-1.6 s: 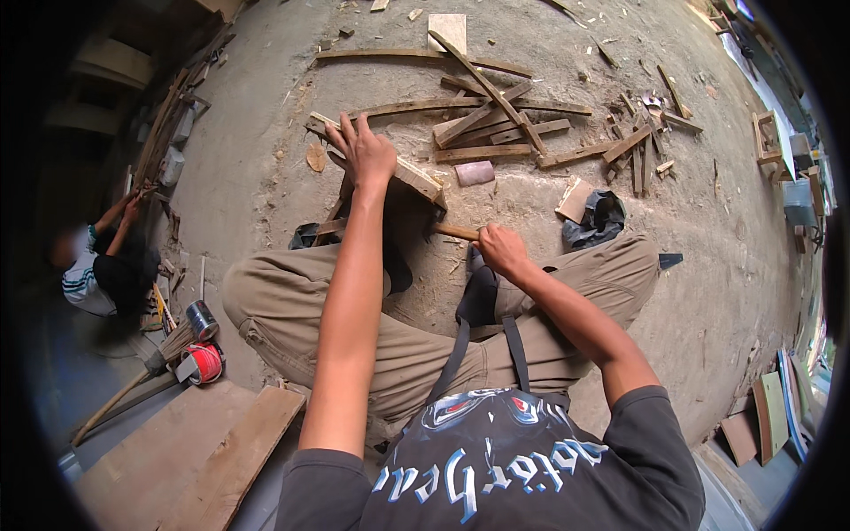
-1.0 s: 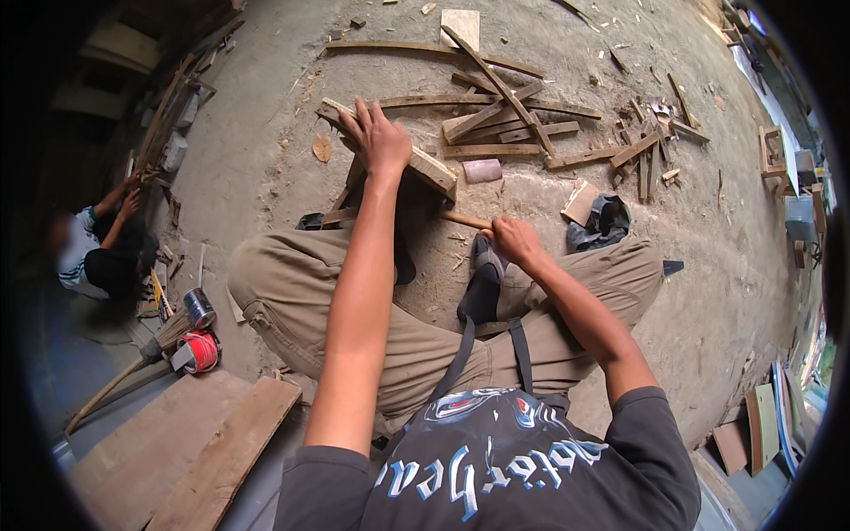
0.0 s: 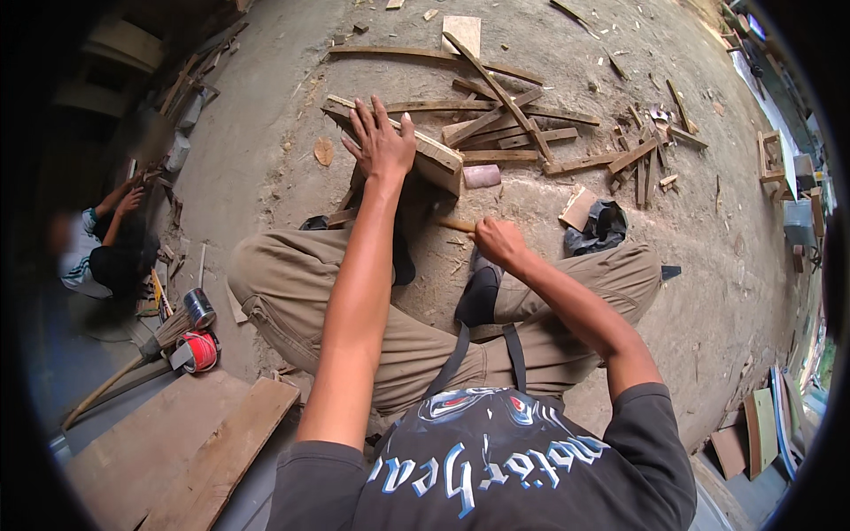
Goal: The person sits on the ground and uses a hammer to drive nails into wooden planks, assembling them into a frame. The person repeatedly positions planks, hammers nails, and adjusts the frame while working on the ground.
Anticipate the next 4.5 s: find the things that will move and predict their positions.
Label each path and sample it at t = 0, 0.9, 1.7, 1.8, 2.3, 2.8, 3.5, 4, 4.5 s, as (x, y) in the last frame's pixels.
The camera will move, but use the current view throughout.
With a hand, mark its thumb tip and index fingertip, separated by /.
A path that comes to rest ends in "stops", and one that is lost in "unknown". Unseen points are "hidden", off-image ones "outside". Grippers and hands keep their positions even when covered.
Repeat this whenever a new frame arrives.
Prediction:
claw hammer with wooden handle: (460, 226) (469, 240) (458, 226) (440, 263) (467, 215) (454, 235) (473, 209) (479, 209) (484, 193)
wooden frame with plywood panel and legs: (406, 170) (405, 156) (395, 153) (395, 148) (398, 145) (398, 144) (388, 145) (404, 148) (402, 147)
left hand: (407, 118)/(373, 97) (389, 109)/(379, 125) (397, 115)/(379, 135) (393, 113)/(375, 136) (443, 119)/(447, 138) (429, 123)/(442, 141) (393, 171)/(391, 175) (375, 146)/(379, 159) (402, 136)/(390, 132)
right hand: (470, 242)/(488, 239) (490, 258)/(505, 249) (479, 236)/(501, 231) (469, 266)/(490, 257) (481, 231)/(502, 232) (485, 228)/(502, 224) (490, 228)/(510, 230) (492, 225)/(507, 222) (497, 212)/(516, 211)

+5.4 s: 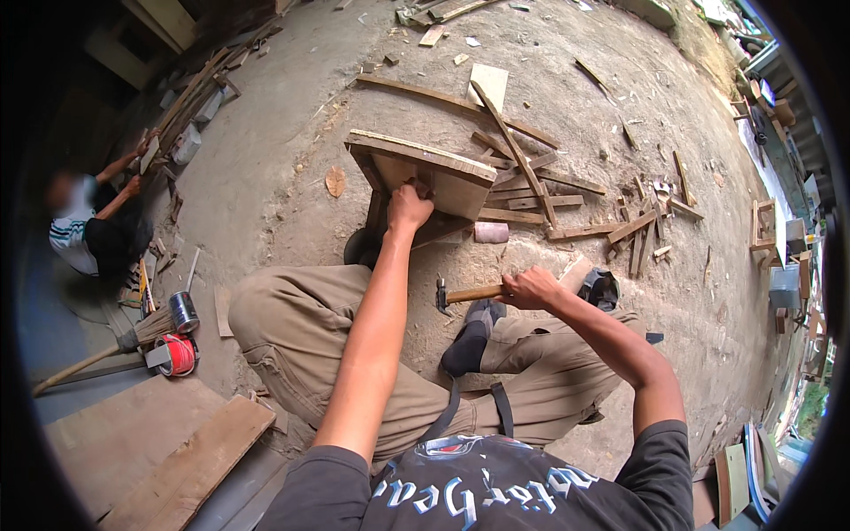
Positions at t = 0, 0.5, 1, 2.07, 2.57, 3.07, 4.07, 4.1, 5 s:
claw hammer with wooden handle: (474, 293) (515, 248) (528, 221) (467, 195) (441, 225) (447, 228) (436, 188) (444, 181) (433, 212)
wooden frame with plywood panel and legs: (420, 186) (403, 196) (410, 214) (380, 171) (393, 183) (388, 189) (370, 129) (367, 135) (390, 137)
left hand: (430, 193)/(421, 191) (427, 245)/(416, 229) (445, 249)/(441, 232) (377, 231)/(377, 213) (405, 242)/(395, 228) (372, 209)/(373, 226) (337, 116)/(343, 135) (339, 119)/(342, 137) (320, 171)/(319, 185)
right hand: (498, 300)/(517, 282) (522, 271)/(541, 275) (526, 244)/(537, 261) (468, 220)/(471, 237) (450, 244)/(465, 254) (452, 245)/(467, 264) (441, 208)/(449, 223) (444, 204)/(447, 221) (441, 241)/(448, 257)

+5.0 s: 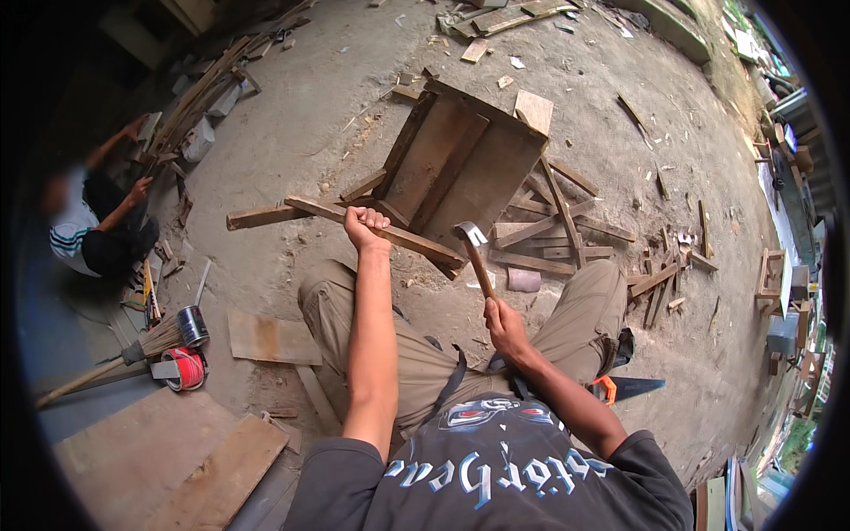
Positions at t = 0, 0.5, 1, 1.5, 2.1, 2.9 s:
claw hammer with wooden handle: (479, 268) (560, 173) (545, 183) (490, 258) (512, 250) (545, 239)
wooden frame with plywood panel and legs: (441, 179) (441, 169) (465, 178) (441, 202) (430, 201) (462, 194)
left hand: (361, 208)/(359, 223) (365, 216)/(365, 227) (383, 207)/(382, 221) (397, 204)/(396, 216) (390, 199)/(392, 212) (387, 201)/(384, 214)
right hand: (487, 301)/(489, 314) (511, 218)/(524, 215) (516, 217)/(528, 227) (489, 289)/(496, 298) (771, 95)/(711, 119) (516, 258)/(521, 277)

